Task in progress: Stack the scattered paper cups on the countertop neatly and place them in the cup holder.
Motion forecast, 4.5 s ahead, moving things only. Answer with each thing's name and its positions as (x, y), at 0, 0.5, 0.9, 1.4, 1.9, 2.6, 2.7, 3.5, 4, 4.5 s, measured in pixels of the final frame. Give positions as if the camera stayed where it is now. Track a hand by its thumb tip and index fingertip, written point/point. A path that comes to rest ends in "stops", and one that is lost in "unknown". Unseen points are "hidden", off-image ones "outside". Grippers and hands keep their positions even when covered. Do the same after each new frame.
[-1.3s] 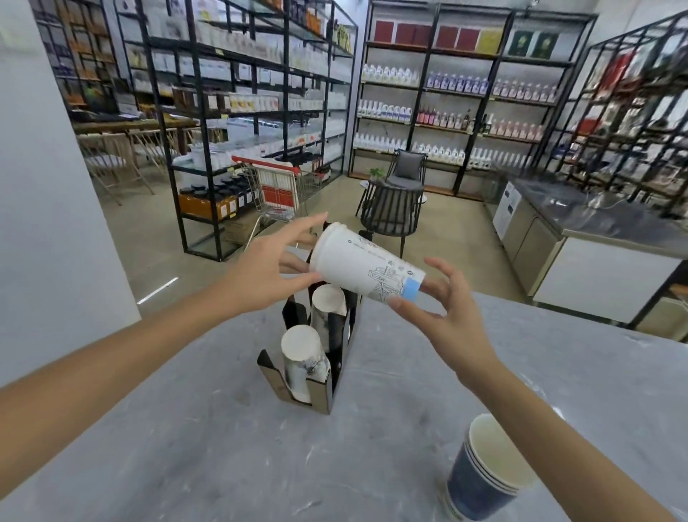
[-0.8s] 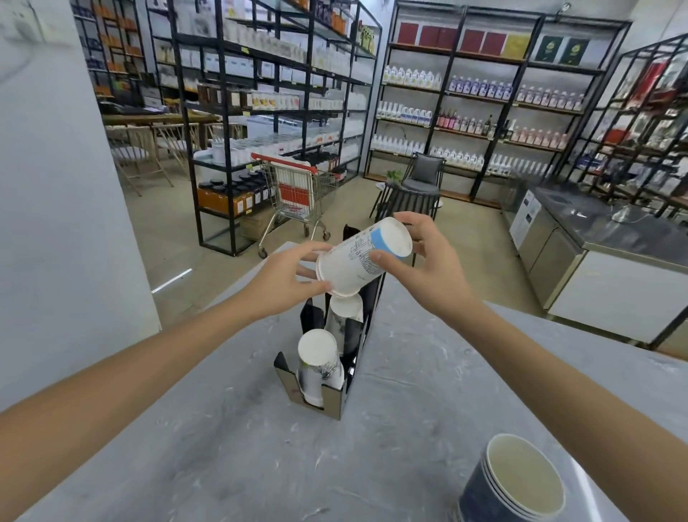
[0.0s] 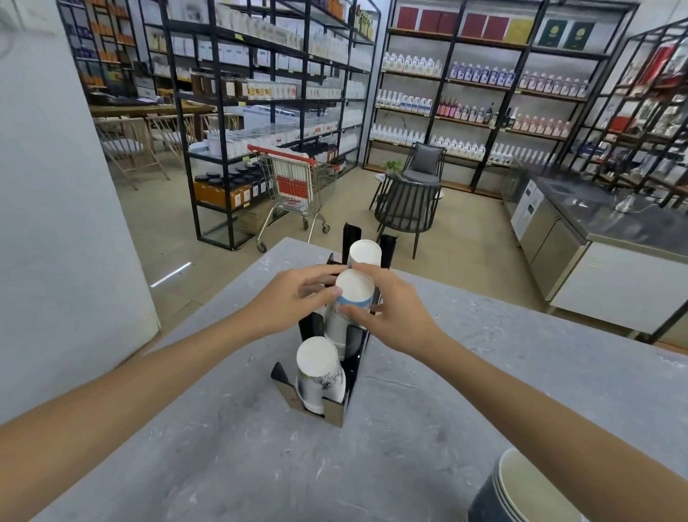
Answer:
white paper cup stack with light blue patch: (350, 301) (344, 321) stops
dark blue paper cup stack: (516, 497) (516, 497) (516, 497) (516, 497) (511, 510) (493, 449) (486, 422) (411, 251) (391, 200) (368, 248)
left hand: (339, 289)/(348, 262) (330, 302)/(342, 283) (348, 302)/(358, 280) (462, 450)/(488, 435) (506, 521)/(543, 520) (484, 444)/(512, 444) (477, 422)/(502, 411) (355, 251)/(376, 196) (367, 239)/(374, 175) (361, 222)/(372, 198)
right hand: (340, 307)/(349, 267) (352, 307)/(351, 282) (386, 315)/(382, 288) (551, 485)/(545, 400) outside/(512, 508) (465, 511)/(488, 460) (459, 484)/(482, 437) (450, 311)/(487, 265) (405, 181)/(424, 134) (367, 237)/(376, 199)

